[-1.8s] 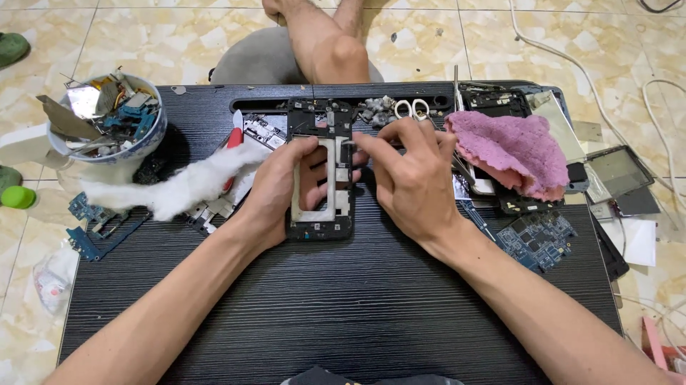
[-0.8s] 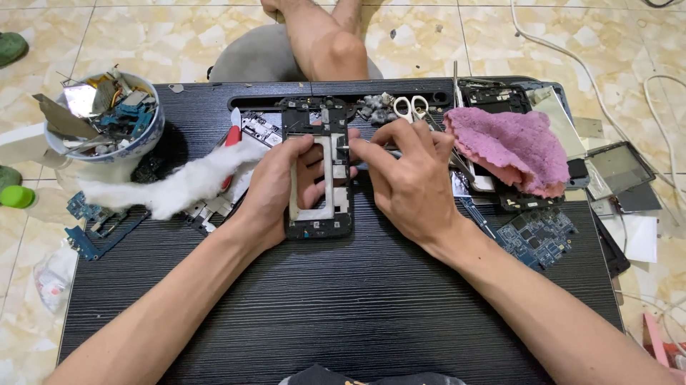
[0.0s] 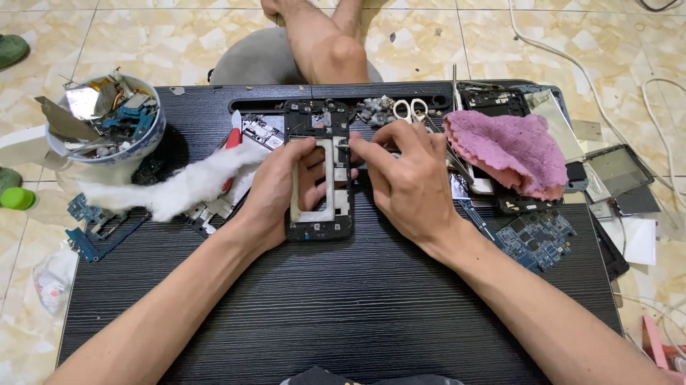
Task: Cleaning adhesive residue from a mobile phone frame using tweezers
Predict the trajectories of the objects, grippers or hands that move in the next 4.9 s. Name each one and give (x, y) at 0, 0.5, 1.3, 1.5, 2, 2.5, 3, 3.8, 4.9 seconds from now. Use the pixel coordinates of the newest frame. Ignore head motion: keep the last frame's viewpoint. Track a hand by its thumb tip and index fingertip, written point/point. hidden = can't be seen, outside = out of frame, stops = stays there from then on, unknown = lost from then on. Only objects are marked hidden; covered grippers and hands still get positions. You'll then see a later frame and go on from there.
left hand: (310, 142)/(345, 137) (311, 143)/(337, 143) (311, 139)/(329, 145) (317, 131)/(312, 149) (316, 133)/(311, 149) (315, 131)/(314, 150) (315, 128)/(318, 145) (308, 134)/(324, 146) (306, 130)/(317, 144)

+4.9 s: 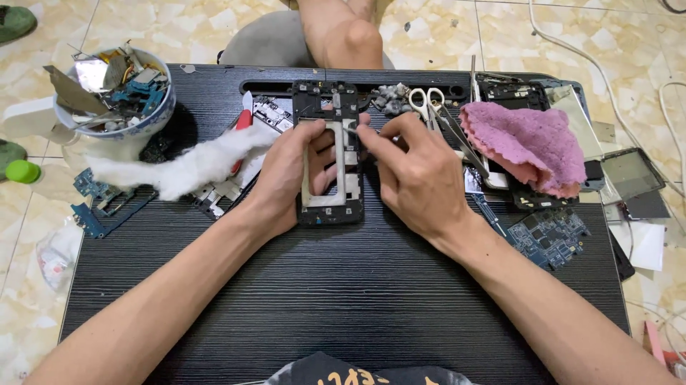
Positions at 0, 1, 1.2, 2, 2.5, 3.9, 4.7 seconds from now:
left hand: (323, 116)/(333, 130) (325, 111)/(342, 120) (324, 111)/(339, 122) (327, 109)/(348, 113) (325, 112)/(348, 116) (324, 122)/(351, 125) (327, 112)/(327, 131)

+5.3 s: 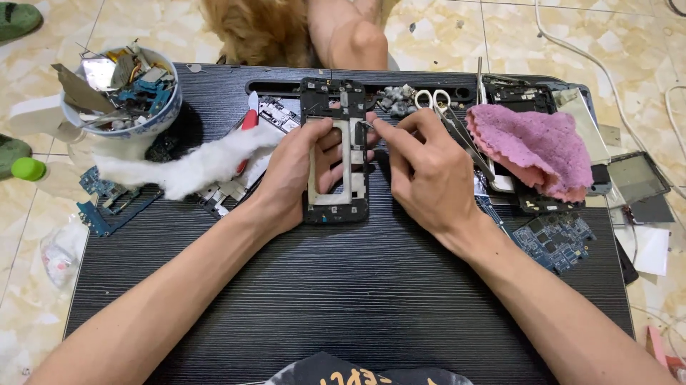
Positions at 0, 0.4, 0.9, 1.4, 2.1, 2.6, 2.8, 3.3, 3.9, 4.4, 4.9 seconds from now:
curved metal tweezers: (370, 126) (362, 137) (361, 137) (362, 132) (365, 129) (361, 137) (363, 134) (364, 133) (363, 134) (365, 131) (367, 128)
left hand: (328, 125)/(362, 120) (332, 112)/(336, 132) (331, 113)/(333, 133) (329, 115)/(335, 132) (332, 109)/(332, 128) (332, 110)/(340, 130) (329, 113)/(339, 130) (333, 111)/(337, 134) (335, 111)/(343, 133) (333, 116)/(347, 127) (333, 126)/(357, 131)
right hand: (394, 135)/(372, 125) (387, 147)/(361, 138) (389, 148)/(361, 139) (388, 142)/(364, 132) (389, 138)/(365, 131) (390, 146)/(362, 137) (390, 143)/(365, 136) (393, 142)/(368, 136) (391, 142)/(366, 136) (393, 139)/(368, 130) (393, 135)/(368, 124)

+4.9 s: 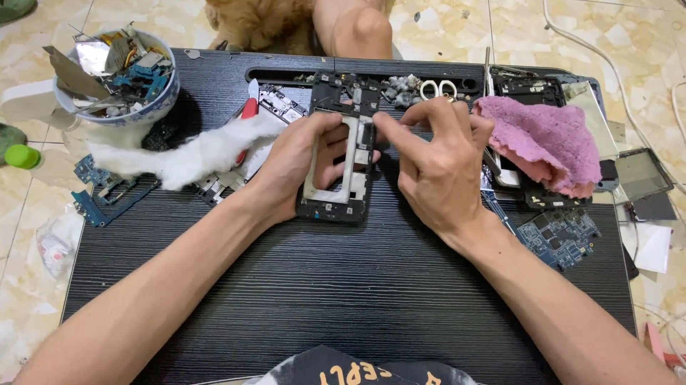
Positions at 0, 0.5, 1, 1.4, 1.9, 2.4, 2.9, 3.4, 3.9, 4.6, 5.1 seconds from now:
curved metal tweezers: (372, 121) (373, 120) (374, 118) (368, 125) (369, 123) (369, 120) (370, 120) (367, 131) (386, 117) (383, 124) (384, 149)
left hand: (337, 118)/(362, 124) (336, 112)/(365, 117) (341, 115)/(366, 116) (340, 113)/(368, 111) (338, 112)/(367, 111) (337, 113)/(358, 116) (334, 114)/(355, 106) (332, 111)/(360, 103) (323, 106)/(368, 112) (322, 105)/(369, 114) (324, 106)/(375, 114)
right hand: (398, 128)/(373, 117) (398, 129)/(373, 113) (404, 131)/(373, 111) (397, 131)/(369, 121) (398, 132)/(373, 117) (395, 131)/(370, 112) (395, 132)/(370, 109) (387, 139)/(370, 123) (398, 139)/(384, 95) (385, 142)/(392, 134) (397, 127)/(391, 144)

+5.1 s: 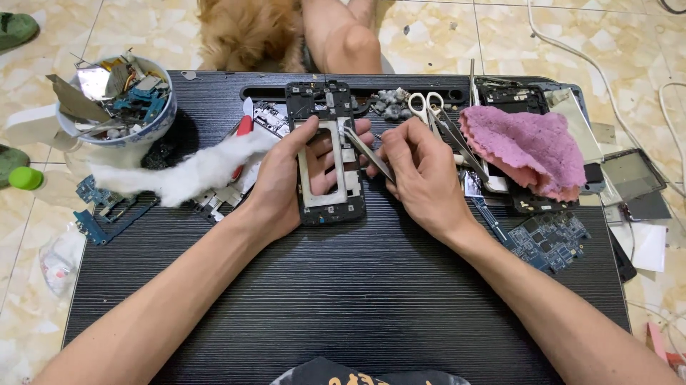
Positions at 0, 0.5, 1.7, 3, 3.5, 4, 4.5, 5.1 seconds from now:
curved metal tweezers: (374, 158) (374, 158) (368, 167) (367, 174) (367, 174) (368, 173) (371, 165) (369, 164)
right hand: (385, 137)/(381, 153) (379, 142)/(379, 155) (381, 156)/(381, 145) (375, 161)/(377, 139) (376, 162)/(375, 148) (376, 161)/(374, 147) (382, 153)/(388, 138) (380, 156)/(382, 144)

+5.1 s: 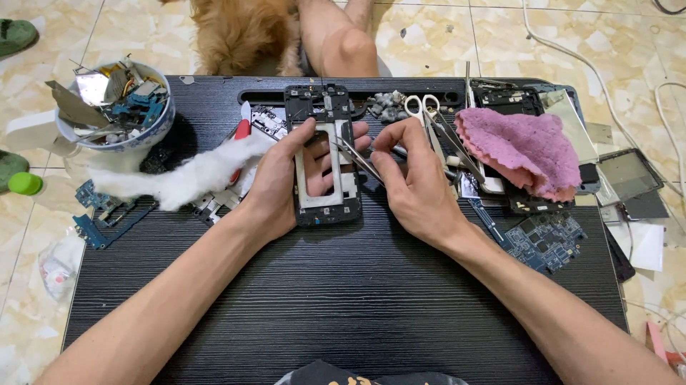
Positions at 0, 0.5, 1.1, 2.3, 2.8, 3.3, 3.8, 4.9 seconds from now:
curved metal tweezers: (367, 166) (368, 155) (366, 140) (359, 142) (357, 140) (362, 137) (365, 132) (361, 138)
left hand: (312, 120)/(360, 126) (311, 121)/(357, 124) (317, 123)/(350, 132) (326, 128)/(354, 128) stops
right hand: (377, 157)/(379, 145) (362, 166)/(362, 150) (371, 147)/(368, 130) (374, 152)/(366, 143) (374, 149)/(365, 138) (378, 145)/(371, 139) (382, 142)/(370, 130) (380, 151)/(366, 139)

